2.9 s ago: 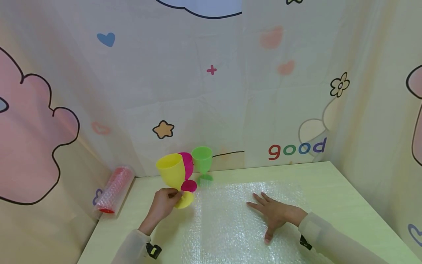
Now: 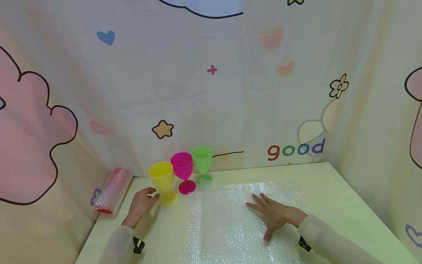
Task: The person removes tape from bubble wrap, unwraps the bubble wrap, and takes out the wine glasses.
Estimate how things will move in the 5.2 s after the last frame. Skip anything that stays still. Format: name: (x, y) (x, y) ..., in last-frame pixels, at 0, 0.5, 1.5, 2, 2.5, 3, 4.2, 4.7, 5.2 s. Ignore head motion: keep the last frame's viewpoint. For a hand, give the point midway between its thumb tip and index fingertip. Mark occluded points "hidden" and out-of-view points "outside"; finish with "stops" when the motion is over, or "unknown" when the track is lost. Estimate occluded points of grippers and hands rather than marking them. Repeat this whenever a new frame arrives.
red plastic wine glass: (115, 188) (115, 188) (115, 188) (118, 190) (119, 190) (121, 186) (132, 168) (146, 163) (175, 165)
clear bubble wrap sheet: (114, 191) (114, 191) (116, 190) (119, 192) (121, 191) (122, 188) (132, 171) (146, 167) (175, 170)
left hand: (164, 188) (143, 181) (124, 190) (128, 192) (129, 191) (129, 189) (139, 177) (150, 174) (176, 177)

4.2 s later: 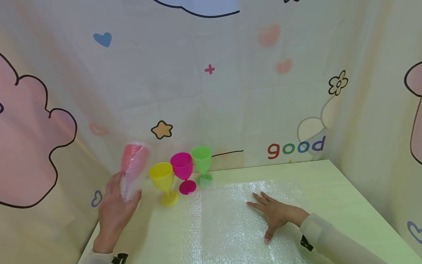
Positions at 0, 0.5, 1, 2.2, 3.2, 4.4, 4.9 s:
red plastic wine glass: (131, 169) (145, 164) (174, 165) (216, 184) (222, 200) (224, 206) (225, 207)
clear bubble wrap sheet: (132, 172) (146, 168) (174, 170) (215, 188) (221, 204) (226, 212) (227, 212)
left hand: (139, 178) (150, 175) (175, 177) (214, 191) (219, 200) (224, 203) (224, 205)

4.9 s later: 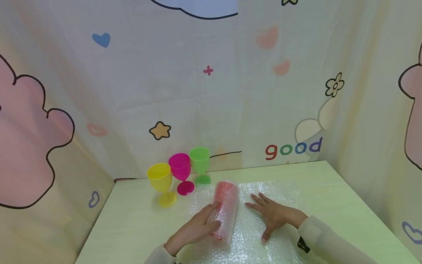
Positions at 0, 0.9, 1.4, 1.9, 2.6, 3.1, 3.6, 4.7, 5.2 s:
left hand: (222, 206) (221, 205) (225, 209) (229, 211) (232, 211) (231, 212) (231, 208) stops

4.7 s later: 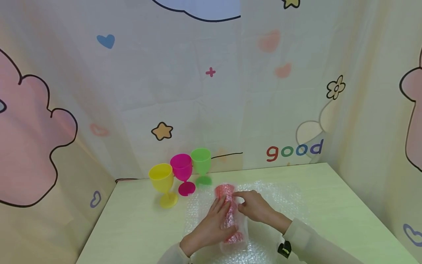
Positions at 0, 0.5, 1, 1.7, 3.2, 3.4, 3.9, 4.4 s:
clear bubble wrap sheet: (231, 216) (231, 216) (231, 216) (232, 216) (235, 218) (237, 218) (240, 218) (241, 219)
right hand: (236, 196) (235, 196) (233, 196) (235, 195) (242, 189) (242, 185) (245, 187) (249, 188)

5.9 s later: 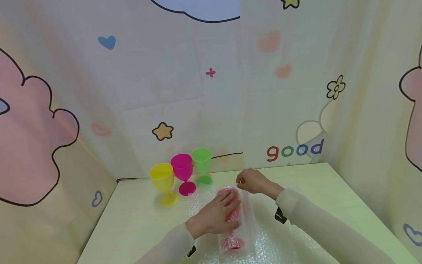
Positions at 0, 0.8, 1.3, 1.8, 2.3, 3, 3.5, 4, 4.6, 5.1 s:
left hand: (240, 206) (236, 208) (233, 209) (232, 206) (236, 208) (233, 208) (227, 210) (228, 210) (233, 207) (230, 207)
right hand: (238, 182) (246, 185) (249, 185) (241, 184) (239, 185) (246, 185) (252, 186) (252, 185) (242, 183) (251, 185)

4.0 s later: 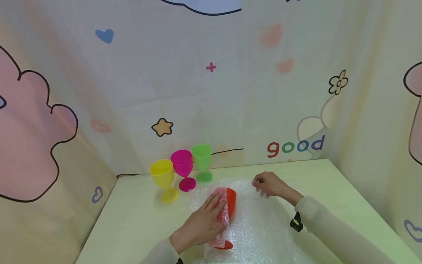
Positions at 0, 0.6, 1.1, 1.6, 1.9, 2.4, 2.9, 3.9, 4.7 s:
left hand: (228, 206) (234, 203) (230, 203) (224, 202) (223, 202) (220, 201) (210, 198) (205, 201) (210, 216)
right hand: (252, 182) (242, 179) (251, 182) (260, 181) (258, 180) (258, 182) (261, 186) (269, 186) (252, 211)

